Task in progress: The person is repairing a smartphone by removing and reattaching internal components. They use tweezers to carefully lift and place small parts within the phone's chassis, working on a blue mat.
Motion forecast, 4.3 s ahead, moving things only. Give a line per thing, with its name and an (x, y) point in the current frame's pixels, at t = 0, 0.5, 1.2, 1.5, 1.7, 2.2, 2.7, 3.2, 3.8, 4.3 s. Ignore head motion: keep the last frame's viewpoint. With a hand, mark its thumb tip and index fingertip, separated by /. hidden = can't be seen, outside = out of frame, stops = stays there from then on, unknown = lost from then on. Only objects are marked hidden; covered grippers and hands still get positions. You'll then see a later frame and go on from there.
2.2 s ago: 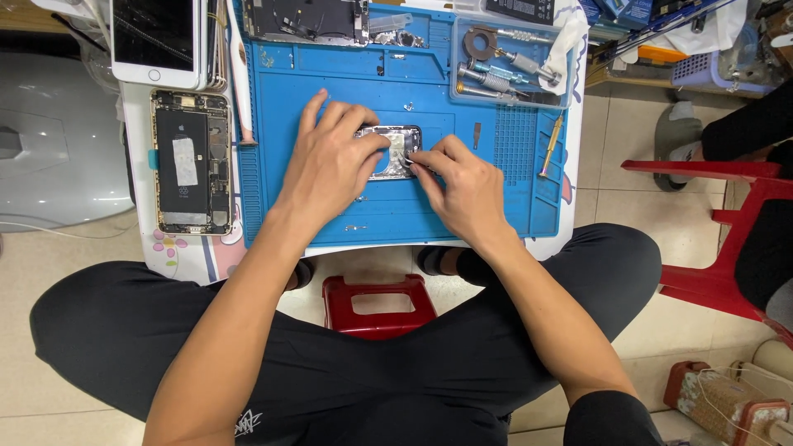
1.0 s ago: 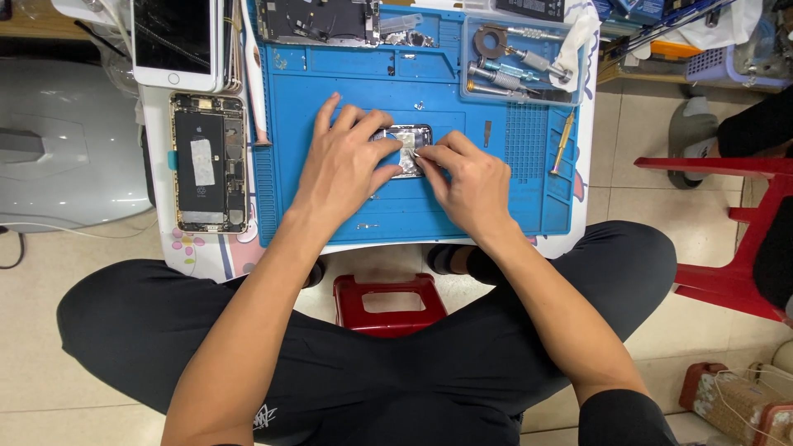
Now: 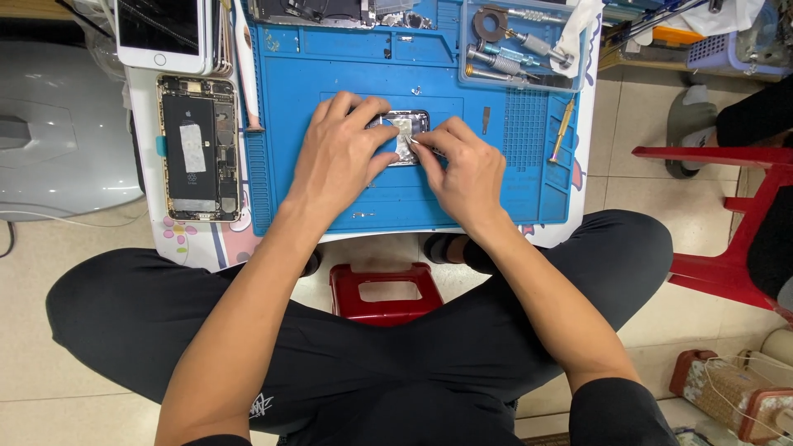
curved metal tweezers: (432, 150) (432, 152) (437, 155) (434, 157) (431, 156) (423, 156) (441, 147) (442, 146) (448, 159) (450, 166)
left hand: (390, 158)/(391, 137) (389, 158)/(391, 137) (394, 157)/(394, 132) (391, 156)/(392, 133) (391, 156)/(392, 132) (393, 156)/(392, 132) (392, 156)/(393, 132) (392, 156)/(393, 133) (412, 158)/(408, 149) (407, 164)/(407, 162)
right hand: (416, 142)/(415, 142) (416, 142)/(418, 143) (415, 141)/(418, 138) (415, 143)/(418, 138) (417, 142)/(420, 140) (418, 141)/(419, 141) (418, 141)/(416, 137) (419, 138)/(417, 140) (421, 157)/(422, 156) (423, 165)/(422, 165)

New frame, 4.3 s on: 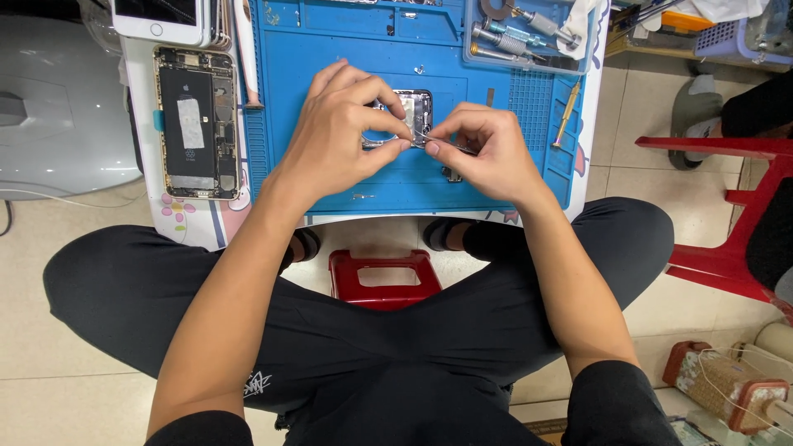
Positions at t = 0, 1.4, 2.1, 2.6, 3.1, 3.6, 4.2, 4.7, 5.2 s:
curved metal tweezers: (454, 145) (461, 122) (487, 108) (566, 118) (541, 132) hidden hidden hidden hidden
left hand: (410, 142)/(410, 140) (397, 147)/(396, 112) (392, 148)/(398, 125) (392, 147)/(396, 125) (393, 148)/(395, 129) (394, 149)/(394, 125) (392, 149)/(392, 120) (395, 146)/(405, 83) (397, 147)/(401, 92)
right hand: (426, 143)/(425, 144) (453, 125)/(448, 94) (479, 108)/(474, 87) (554, 119)/(563, 97) (540, 126)/(544, 118) (495, 98)/(498, 99) (497, 106)/(494, 99) (492, 99)/(494, 101) (489, 98)/(499, 102)

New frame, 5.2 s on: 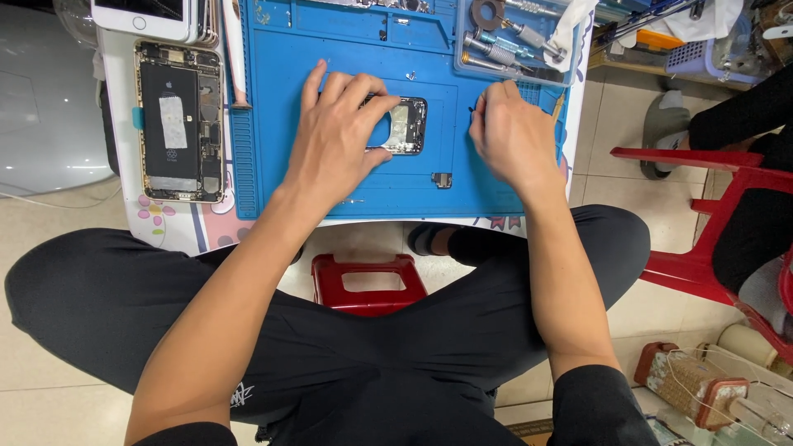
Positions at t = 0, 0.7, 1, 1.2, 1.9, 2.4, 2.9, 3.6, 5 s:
thin dark pry blade: (472, 109) (466, 96) (407, 127) (403, 130) (411, 147) (423, 153) (399, 142) stops
left hand: (389, 155)/(396, 100) (392, 155)/(385, 131) (391, 158)/(384, 131) (391, 157)/(382, 130) (407, 154)/(401, 135) (416, 153)/(408, 153) (381, 133)/(385, 109) (379, 138)/(387, 119) (380, 135)/(385, 134)
right hand: (480, 109)/(490, 113) (466, 96)/(463, 89) (413, 129)/(407, 119) (410, 135)/(398, 128) (417, 147)/(411, 147) (427, 153)/(429, 150) (407, 141)/(410, 149) (401, 151)/(396, 155) (407, 151)/(399, 151)

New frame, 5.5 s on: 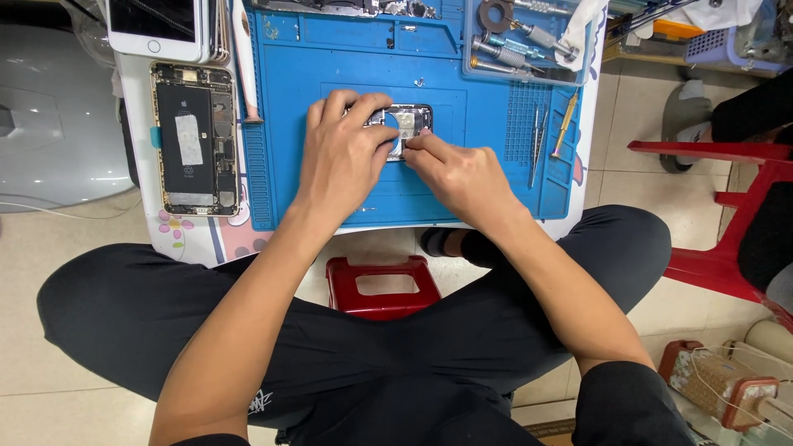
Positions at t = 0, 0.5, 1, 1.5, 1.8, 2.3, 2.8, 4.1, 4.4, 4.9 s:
right hand: (410, 152)/(413, 162) (413, 151)/(409, 156) (414, 155)/(409, 156) (411, 153)/(408, 153) (414, 154)/(409, 157) (412, 152)/(407, 154) (411, 157)/(405, 154) (413, 151)/(409, 151) (424, 144)/(410, 152) (425, 144)/(411, 152)

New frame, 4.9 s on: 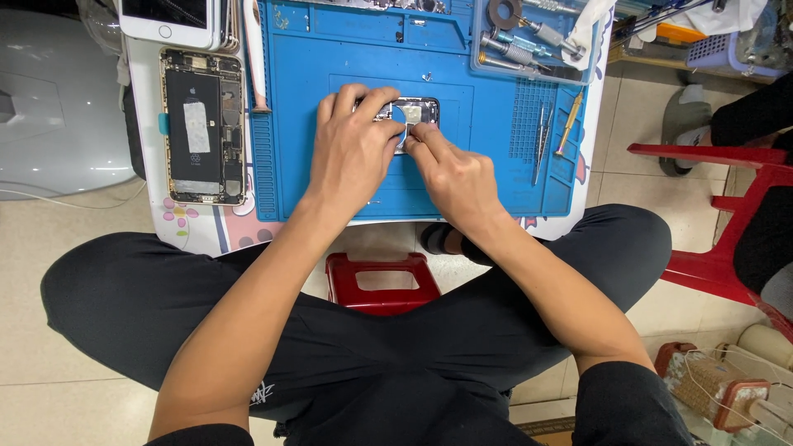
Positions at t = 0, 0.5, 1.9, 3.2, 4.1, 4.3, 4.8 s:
curved metal tweezers: (541, 142) (541, 142) hidden (560, 142) (643, 140) (597, 150) (467, 179)
thin dark pry blade: (410, 131) (410, 129) (505, 96) (498, 117) stops
left hand: (396, 134)/(400, 130) (391, 139)/(396, 132) (391, 137)/(403, 130) (398, 136)/(410, 130) (401, 132)/(407, 133) (434, 153)/(430, 154) (412, 172)/(417, 169)
right hand: (431, 136)/(416, 144) (413, 140)/(412, 142) (519, 91)/(512, 92) (563, 126)/(559, 133) (616, 126)/(601, 125) (521, 161)/(525, 156) (443, 178)/(430, 176)

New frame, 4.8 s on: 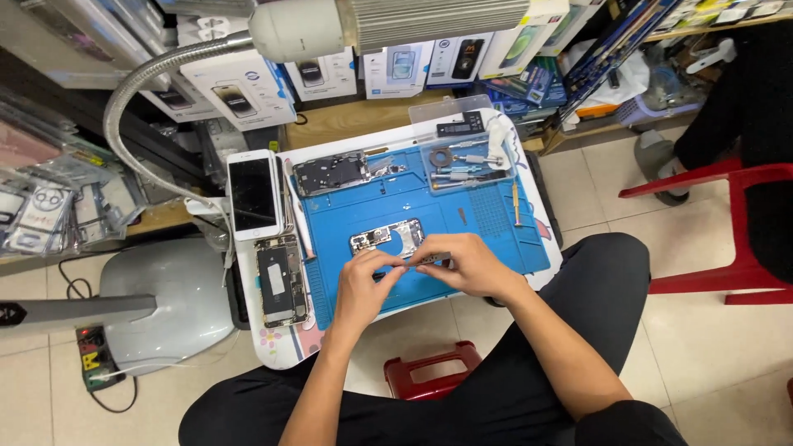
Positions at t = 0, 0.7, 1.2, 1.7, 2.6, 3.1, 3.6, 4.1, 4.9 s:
curved metal tweezers: (428, 261) (464, 270) (471, 255) (489, 227) (474, 232) (476, 229) (484, 229) (491, 213) (428, 228)
left hand: (404, 268)/(406, 265) (436, 277)/(441, 275) (427, 260)/(432, 263) (390, 248)/(390, 248) (399, 255)/(396, 248) (398, 255)/(394, 248) (402, 258)/(399, 249) (403, 256)/(398, 238) (399, 260)/(396, 246)
right hand: (417, 265)/(407, 266) (450, 272)/(448, 271) (449, 259)/(447, 255) (473, 222)/(473, 225) (459, 225)/(459, 227) (462, 223)/(462, 225) (470, 222)/(472, 223) (466, 214)/(465, 208) (417, 235)/(410, 231)

